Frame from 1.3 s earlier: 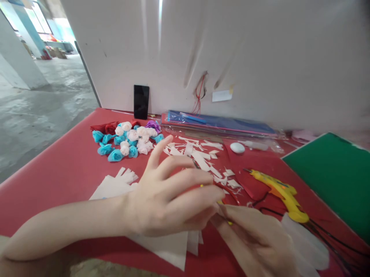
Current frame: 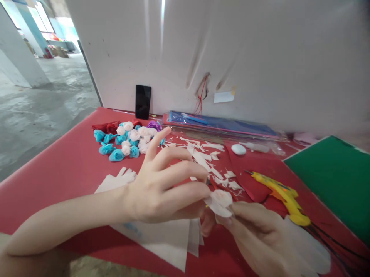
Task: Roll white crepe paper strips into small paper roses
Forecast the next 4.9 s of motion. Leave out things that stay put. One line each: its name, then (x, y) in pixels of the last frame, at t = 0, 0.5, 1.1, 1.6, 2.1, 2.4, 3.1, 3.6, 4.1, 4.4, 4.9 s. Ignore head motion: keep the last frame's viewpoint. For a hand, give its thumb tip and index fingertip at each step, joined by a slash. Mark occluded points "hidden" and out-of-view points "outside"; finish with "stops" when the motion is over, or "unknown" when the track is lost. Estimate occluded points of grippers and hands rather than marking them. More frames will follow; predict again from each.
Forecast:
white crepe paper rose: (220, 202) (218, 202) (220, 201) (224, 204) (224, 207) (222, 213) (211, 218) (212, 215) (232, 214) (229, 217) (228, 224)
left hand: (205, 189)/(202, 195) (203, 187)/(204, 191) (211, 200)/(211, 198) (214, 205)/(216, 204) (222, 214)/(218, 204) (225, 220)/(219, 211) (204, 215)/(215, 214) (203, 209)/(217, 212) (215, 202)/(226, 207) (216, 205)/(224, 211) (214, 208)/(221, 215)
right hand: (214, 207)/(205, 231) (210, 212)/(204, 231) (219, 207)/(212, 222) (225, 215)/(224, 231) (224, 216)/(217, 224) (226, 216)/(215, 229) (232, 216)/(215, 213) (232, 203)/(220, 213) (228, 205)/(219, 209) (233, 207)/(219, 213) (241, 217)/(226, 221)

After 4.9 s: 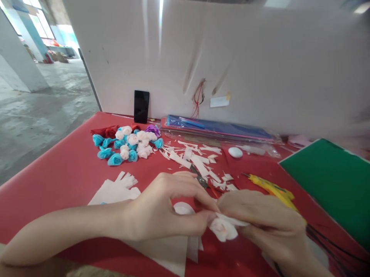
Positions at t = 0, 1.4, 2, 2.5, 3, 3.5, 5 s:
white crepe paper rose: (224, 227) (212, 221) (207, 205) (205, 198) (199, 203) (194, 208) (196, 207)
left hand: (210, 212)/(217, 218) (211, 209)/(213, 217) (216, 213)/(216, 209) (210, 205)/(215, 192) (198, 204)/(217, 204) (197, 210)/(207, 217) (201, 207)/(206, 213)
right hand: (235, 219)/(222, 224) (221, 215)/(217, 223) (216, 204)/(214, 224) (212, 202)/(209, 222) (222, 204)/(206, 217) (237, 224)/(207, 216) (236, 221)/(206, 211)

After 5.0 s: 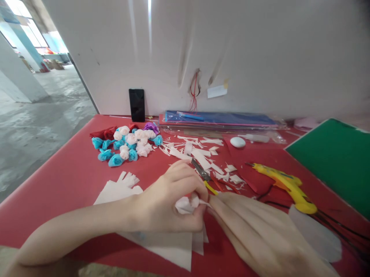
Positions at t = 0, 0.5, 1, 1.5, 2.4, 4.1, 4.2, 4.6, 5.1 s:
white crepe paper rose: (195, 202) (196, 203) (191, 187) (209, 182) (205, 196) (209, 193) (210, 192) (212, 193) (211, 190)
left hand: (199, 201)/(205, 207) (199, 204)/(202, 209) (194, 187)/(194, 190) (194, 176)/(199, 179) (200, 194)/(209, 186) (193, 201)/(211, 210) unknown
right hand: (236, 213)/(207, 204) (233, 206)/(211, 209) (218, 196)/(201, 189) (208, 185)/(199, 207) (206, 199)/(200, 221) (225, 207)/(211, 194) (225, 203)/(211, 196) (223, 205)/(208, 198) (215, 196)/(209, 219)

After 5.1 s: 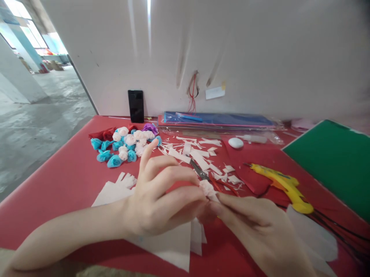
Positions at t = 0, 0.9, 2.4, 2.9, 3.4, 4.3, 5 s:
white crepe paper rose: (208, 190) (209, 193) (207, 197) stops
left hand: (199, 189)/(199, 196) (198, 185)/(201, 196) (196, 190)/(206, 187) (195, 196)/(199, 198) (196, 201)/(197, 199) (194, 198)/(197, 197) (195, 205)/(192, 202)
right hand: (212, 196)/(207, 219) (220, 198)/(208, 212) (203, 207)/(201, 229) (210, 207)/(208, 235) (207, 205)/(201, 226) (209, 208)/(202, 225) (210, 206)/(202, 223)

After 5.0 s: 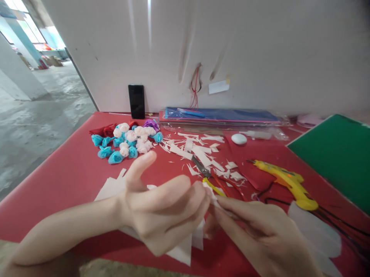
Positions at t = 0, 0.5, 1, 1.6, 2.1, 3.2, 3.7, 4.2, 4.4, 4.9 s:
white crepe paper rose: (210, 195) (209, 195) (207, 197) (211, 194) (217, 198) (215, 192) (218, 195) stops
left hand: (198, 202)/(195, 199) (197, 208)/(193, 204) (198, 210)/(193, 208) (198, 200)/(201, 202) (202, 196)/(207, 201) (201, 192)/(203, 202) (204, 195)/(213, 199) (205, 196)/(213, 204) (208, 194)/(217, 200) (205, 192)/(212, 205)
right hand: (213, 202)/(205, 219) (214, 207)/(207, 220) (216, 208)/(204, 214) (218, 208)/(206, 208) (207, 204)/(196, 208) (204, 199)/(199, 229) (203, 201)/(200, 237) (205, 202)/(201, 236) stops

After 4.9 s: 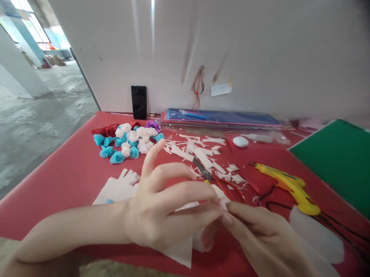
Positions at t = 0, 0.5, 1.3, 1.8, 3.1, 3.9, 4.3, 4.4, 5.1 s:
white crepe paper rose: (220, 198) (220, 197) (220, 204) (221, 200) (215, 211) (205, 253) stops
left hand: (208, 195)/(216, 207) (209, 198)/(211, 212) (211, 200)/(212, 208) (207, 212)/(211, 217) (204, 185)/(221, 190) (208, 241)/(208, 246) (213, 241)/(205, 245) (212, 243)/(207, 245) (206, 248)/(206, 246)
right hand: (208, 207)/(202, 241) (209, 206)/(202, 242) (222, 208)/(209, 220) (213, 203)/(208, 233) (213, 212)/(221, 242) (215, 247)/outside (211, 249)/outside (209, 247)/outside (214, 247)/(239, 275)

